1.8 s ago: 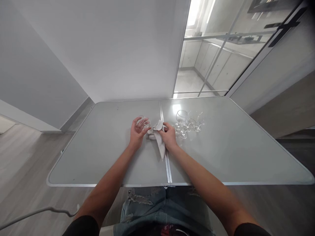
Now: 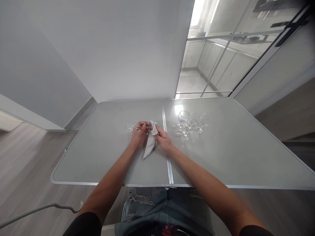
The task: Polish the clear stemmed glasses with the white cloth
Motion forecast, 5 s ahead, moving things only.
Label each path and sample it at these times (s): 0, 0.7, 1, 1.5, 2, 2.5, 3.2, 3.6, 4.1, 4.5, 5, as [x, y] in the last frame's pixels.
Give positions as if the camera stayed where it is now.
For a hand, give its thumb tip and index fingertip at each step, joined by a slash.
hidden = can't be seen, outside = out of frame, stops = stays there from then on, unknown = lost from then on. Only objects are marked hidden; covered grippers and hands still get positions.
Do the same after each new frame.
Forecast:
white cloth: [151, 138] [152, 138] [152, 139] [152, 138] [152, 138] [151, 142] [153, 139] [157, 141] [159, 149] [158, 146] [163, 155]
clear stemmed glass: [142, 128] [143, 128] [141, 128] [143, 128] [143, 129] [140, 126] [143, 127] [138, 126] [144, 132] [149, 132] [162, 130]
left hand: [146, 125]/[146, 127] [144, 125]/[144, 128] [142, 124]/[142, 127] [144, 124]/[144, 128] [144, 125]/[144, 128] [141, 123]/[142, 126] [142, 123]/[143, 126] [141, 123]/[143, 125] [152, 129]/[153, 124] [158, 134]/[158, 124] [154, 147]/[154, 121]
right hand: [152, 132]/[149, 125] [153, 133]/[149, 124] [153, 135]/[148, 126] [153, 134]/[150, 125] [152, 135]/[148, 127] [152, 139]/[146, 131] [155, 137]/[149, 129] [159, 133]/[158, 137] [152, 136]/[152, 128] [155, 135]/[154, 131] [160, 138]/[159, 141]

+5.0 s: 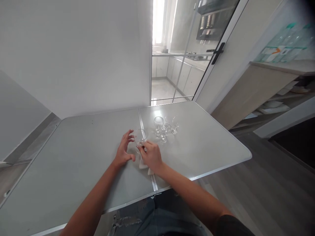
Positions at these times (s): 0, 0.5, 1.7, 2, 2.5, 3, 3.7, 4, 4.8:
white cloth: [145, 164] [184, 156] [182, 150] [184, 151] [186, 155] [188, 170] [137, 156] [137, 144] [135, 141]
clear stemmed glass: [140, 139] [188, 136] [174, 133] stops
left hand: [134, 159]/[132, 132] [135, 146]/[137, 153] [139, 147]/[135, 155] [139, 147]/[136, 155] [139, 148]/[136, 156] [140, 148]/[137, 155] [127, 137]/[126, 138] [126, 138]/[131, 137] [121, 142]/[121, 133]
right hand: [140, 147]/[140, 150] [180, 140]/[180, 141] [179, 142]/[176, 141] [182, 147]/[174, 141] [189, 154]/[174, 144] [180, 158]/[171, 156] [135, 145]/[135, 143] [142, 135]/[142, 133] [146, 134]/[151, 121]

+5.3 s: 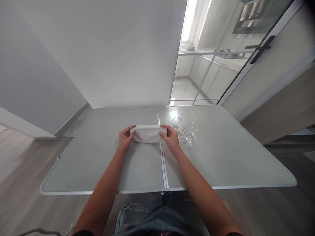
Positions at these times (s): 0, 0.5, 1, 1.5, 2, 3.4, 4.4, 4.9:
white cloth: [148, 134] [147, 137] [148, 138] [151, 139] [183, 163] [193, 159] [131, 154] [131, 153]
clear stemmed glass: [190, 137] [190, 137] [190, 137] [190, 137] [190, 137] [190, 135] [121, 133] [120, 135]
clear stemmed glass: [181, 137] [181, 137] [181, 137] [181, 137] [181, 137] [120, 133] [111, 133] [113, 134]
left hand: [136, 132]/[136, 127] [136, 131]/[135, 135] [148, 137]/[149, 135] [149, 137]/[149, 135] [156, 144]/[159, 140] [126, 136]/[128, 139] [116, 138]/[118, 138] [117, 139]/[116, 138]
right hand: [161, 132]/[161, 127] [161, 131]/[163, 135] [150, 139]/[147, 140] [154, 136]/[159, 125] [187, 145]/[184, 148] [189, 139]/[189, 141] [123, 137]/[125, 139] [123, 139]/[124, 138]

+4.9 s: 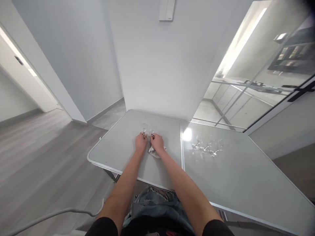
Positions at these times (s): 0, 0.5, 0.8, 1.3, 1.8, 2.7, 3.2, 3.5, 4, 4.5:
white cloth: [154, 151] [204, 173] [216, 171] [213, 167] [215, 166] [165, 156] [201, 170] [204, 163] [166, 167] [161, 165]
clear stemmed glass: [196, 146] [196, 146] [195, 138] [193, 140] [142, 140] stops
clear stemmed glass: [216, 148] [216, 148] [216, 146] [217, 147] [229, 151] [163, 135] stops
clear stemmed glass: [205, 145] [205, 145] [205, 145] [205, 145] [205, 145] [205, 145] [205, 146] [209, 143] [164, 145] [154, 142]
left hand: [145, 136]/[144, 135] [176, 149]/[174, 150] [200, 147]/[194, 141] [199, 145]/[197, 147] [148, 143]/[149, 147] [142, 144]/[140, 142] [151, 153]/[148, 158] [157, 157]/[151, 161] [154, 163]/[150, 166] [153, 164]/[151, 166]
right hand: [150, 137]/[151, 137] [202, 154]/[204, 157] [213, 152]/[219, 153] [216, 150]/[215, 151] [219, 148]/[218, 149] [162, 141]/[163, 139] [202, 151]/[209, 151] [205, 146]/[206, 147] [161, 146]/[159, 147] [155, 146]/[154, 145]

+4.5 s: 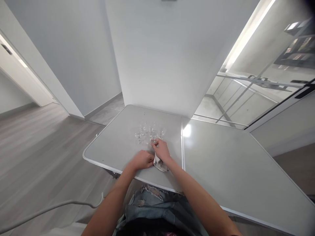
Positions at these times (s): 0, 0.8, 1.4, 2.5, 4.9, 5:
white cloth: [159, 163] [205, 159] [206, 160] [205, 160] [182, 142] [192, 143]
clear stemmed glass: [162, 133] [162, 133] [162, 133] [162, 133] [174, 132] [183, 131]
left hand: [151, 162]/[149, 165] [185, 158]/[178, 159] [182, 151]/[175, 152] [183, 152]/[175, 154] [183, 148]/[180, 149] [183, 144]/[180, 149]
right hand: [153, 144]/[153, 143] [201, 143]/[201, 145] [203, 144]/[203, 147] [201, 143]/[202, 147] [173, 129]/[175, 123] [184, 128]/[185, 123]

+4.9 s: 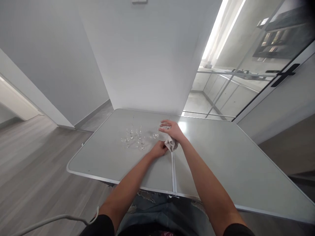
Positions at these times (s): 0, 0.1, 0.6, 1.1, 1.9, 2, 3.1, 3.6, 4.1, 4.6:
white cloth: [169, 141] [178, 141] [181, 156] [185, 143] [175, 136] [175, 135] [186, 140] [186, 137] [189, 140] [195, 137]
clear stemmed glass: [160, 132] [168, 130] [168, 139] [168, 137] [166, 136] [166, 136] [177, 139] [177, 137] stops
left hand: [171, 147]/[169, 148] [171, 143]/[169, 148] [164, 134]/[169, 133] [167, 138]/[166, 133] [167, 137]/[163, 131] [167, 137]/[164, 131] [164, 138]/[170, 135] [169, 140]/[168, 137] stops
right hand: [159, 130]/[161, 123] [169, 127]/[170, 122] [172, 145]/[171, 134] [192, 134]/[185, 130] [175, 138]/[175, 140] [177, 138]/[176, 140] [184, 142]/[188, 136] [187, 137]/[190, 132] [193, 138]/[193, 135] [208, 131]/[206, 137]

